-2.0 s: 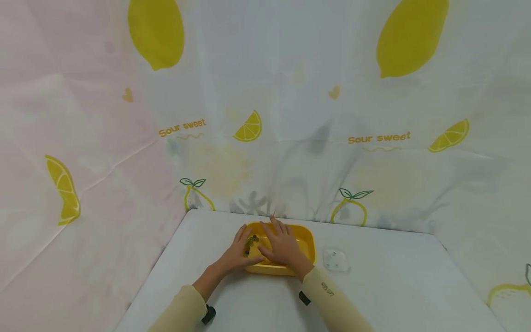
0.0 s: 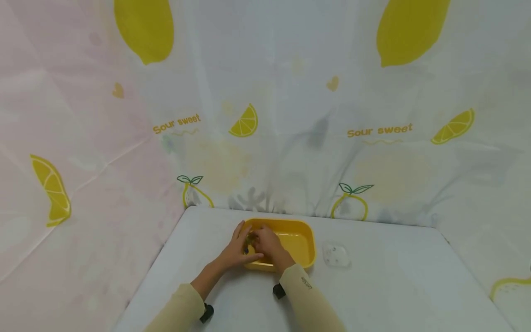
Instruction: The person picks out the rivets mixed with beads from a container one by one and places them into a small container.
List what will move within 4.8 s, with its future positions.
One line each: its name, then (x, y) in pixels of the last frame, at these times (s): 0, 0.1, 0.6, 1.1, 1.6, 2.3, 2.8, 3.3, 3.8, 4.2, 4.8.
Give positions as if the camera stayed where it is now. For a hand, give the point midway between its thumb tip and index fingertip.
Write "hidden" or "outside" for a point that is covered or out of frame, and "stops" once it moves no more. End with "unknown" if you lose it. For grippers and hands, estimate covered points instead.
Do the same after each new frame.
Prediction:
small silver rivet: hidden hidden hidden hidden hidden hidden hidden hidden (256, 237) (267, 233) (280, 225)
right hand: (247, 242) (248, 241) (247, 244) (251, 246) (252, 246) (249, 244) (250, 244) (251, 243) (253, 241) (263, 232) (276, 226)

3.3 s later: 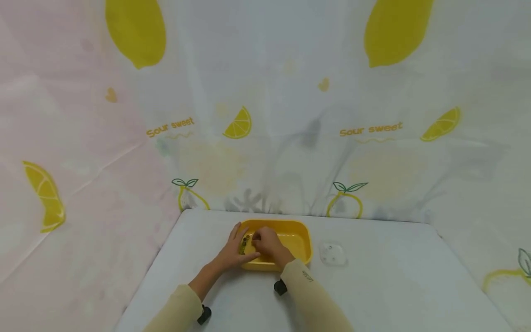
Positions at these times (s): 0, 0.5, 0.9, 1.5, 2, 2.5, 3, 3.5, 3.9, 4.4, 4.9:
small silver rivet: hidden (252, 238) (263, 233) (276, 225) (293, 223) (307, 223) (322, 226) (330, 228) (333, 233) (337, 235) (336, 239)
right hand: (248, 244) (250, 242) (259, 233) (271, 226) (288, 226) (302, 224) (318, 227) (327, 230) (331, 235) (334, 239) (332, 243)

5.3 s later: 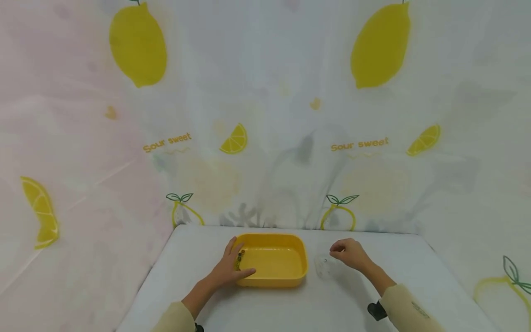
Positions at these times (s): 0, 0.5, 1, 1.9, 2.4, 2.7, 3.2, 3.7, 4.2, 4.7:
right hand: (327, 255) (326, 256) (326, 255) (333, 239) (352, 237) (356, 239) (354, 240) (336, 236) (317, 232) (301, 233)

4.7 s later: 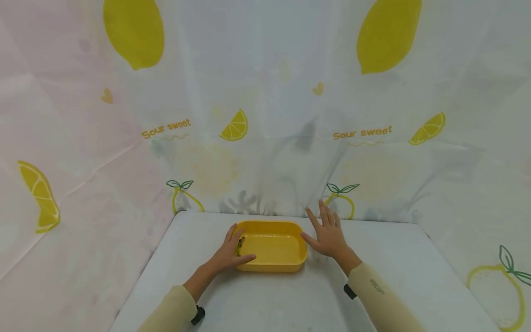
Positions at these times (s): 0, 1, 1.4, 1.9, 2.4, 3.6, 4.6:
right hand: (300, 222) (269, 232) (256, 238) (236, 243) (236, 244) stops

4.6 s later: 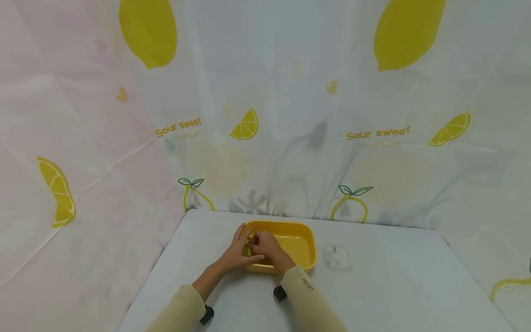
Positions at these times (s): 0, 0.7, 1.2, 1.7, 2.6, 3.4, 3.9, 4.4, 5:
small silver rivet: hidden (250, 243) (258, 238) (268, 241) (280, 240) (313, 237) (338, 239) (345, 244) (345, 251)
right hand: (247, 248) (245, 247) (255, 243) (264, 244) (276, 242) (310, 238) (335, 241) (342, 246) (342, 252)

